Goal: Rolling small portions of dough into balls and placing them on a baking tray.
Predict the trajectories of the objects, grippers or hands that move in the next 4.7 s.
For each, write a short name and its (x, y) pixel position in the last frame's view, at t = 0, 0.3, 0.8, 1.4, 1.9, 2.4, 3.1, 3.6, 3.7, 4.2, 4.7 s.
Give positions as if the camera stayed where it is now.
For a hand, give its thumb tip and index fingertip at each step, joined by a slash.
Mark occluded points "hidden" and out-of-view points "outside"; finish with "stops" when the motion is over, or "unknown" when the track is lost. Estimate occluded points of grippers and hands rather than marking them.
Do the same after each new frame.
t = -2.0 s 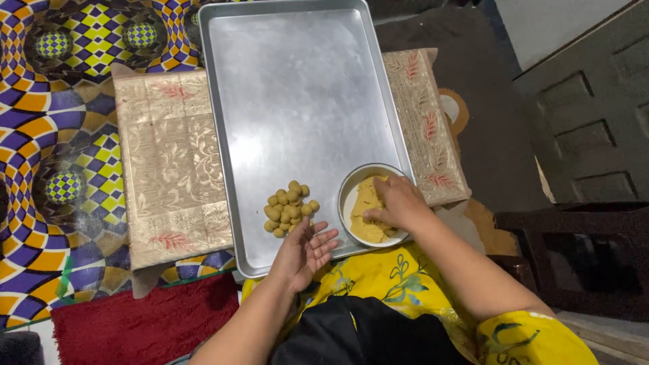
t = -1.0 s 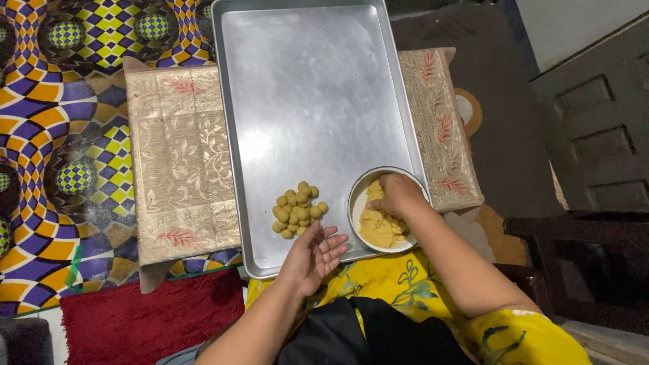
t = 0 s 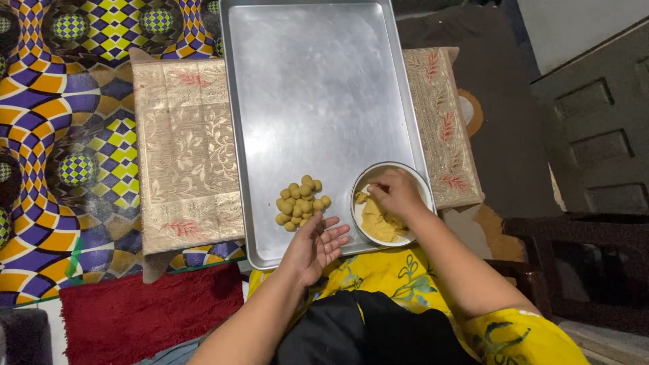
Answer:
small yellow dough ball: hidden hidden (394, 175) hidden hidden (351, 206) (328, 224) (311, 237) (310, 236) (310, 235) hidden
left hand: (321, 213)/(339, 220) (321, 212)/(339, 219) (322, 214)/(340, 221) (322, 212)/(340, 220) (322, 212)/(340, 219) (298, 201)/(328, 199) (314, 203)/(329, 200) (284, 196)/(329, 193) (285, 197)/(329, 193) (281, 199)/(325, 191) (302, 199)/(328, 197)
right hand: (368, 189)/(370, 185) (356, 205)/(360, 204) (395, 179)/(390, 170) (373, 187)/(370, 175) (363, 190)/(368, 189) (354, 209)/(345, 198) (317, 239)/(312, 236) (389, 208)/(390, 204) (387, 212)/(388, 203) (373, 211)/(371, 205) (306, 240)/(303, 235)

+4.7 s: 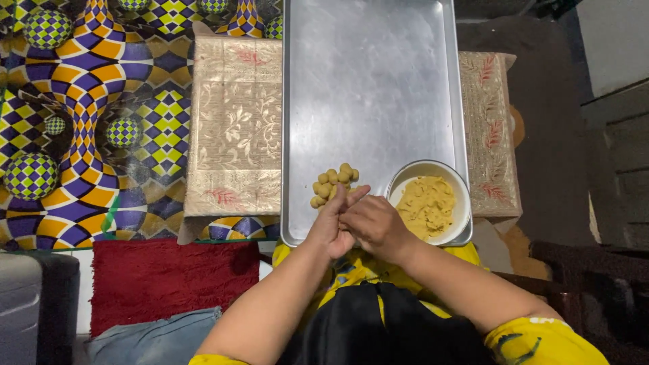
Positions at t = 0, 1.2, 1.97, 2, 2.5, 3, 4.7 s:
left hand: (340, 186)/(363, 189) (311, 181)/(367, 179) (324, 186)/(379, 187) (321, 186)/(375, 185) (319, 191)/(348, 181) (312, 191)/(364, 180) (309, 278)/(334, 230)
right hand: (342, 224)/(339, 219) (325, 229)/(322, 186) (332, 200)/(353, 150) (325, 222)/(343, 165) (312, 258)/(320, 201) (331, 282)/(337, 220) (323, 279)/(329, 231)

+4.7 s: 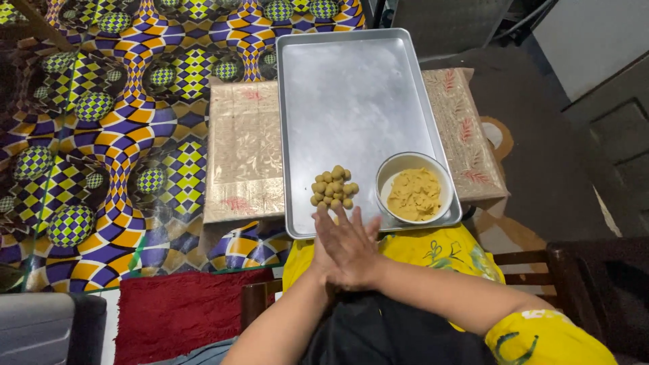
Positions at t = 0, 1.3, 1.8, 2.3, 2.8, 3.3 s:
small yellow dough ball: hidden hidden (341, 241) (335, 217) (336, 217) (336, 235)
left hand: (309, 252)/(328, 213) (301, 200)/(361, 199) (294, 201)/(347, 194) (305, 202)/(365, 202) (310, 206)/(365, 206) (303, 205)/(350, 201)
right hand: (322, 255)/(322, 210) (322, 239)/(320, 192) (325, 246)/(329, 198) (332, 236)/(339, 185) (331, 236)/(336, 189) (402, 186)/(400, 179)

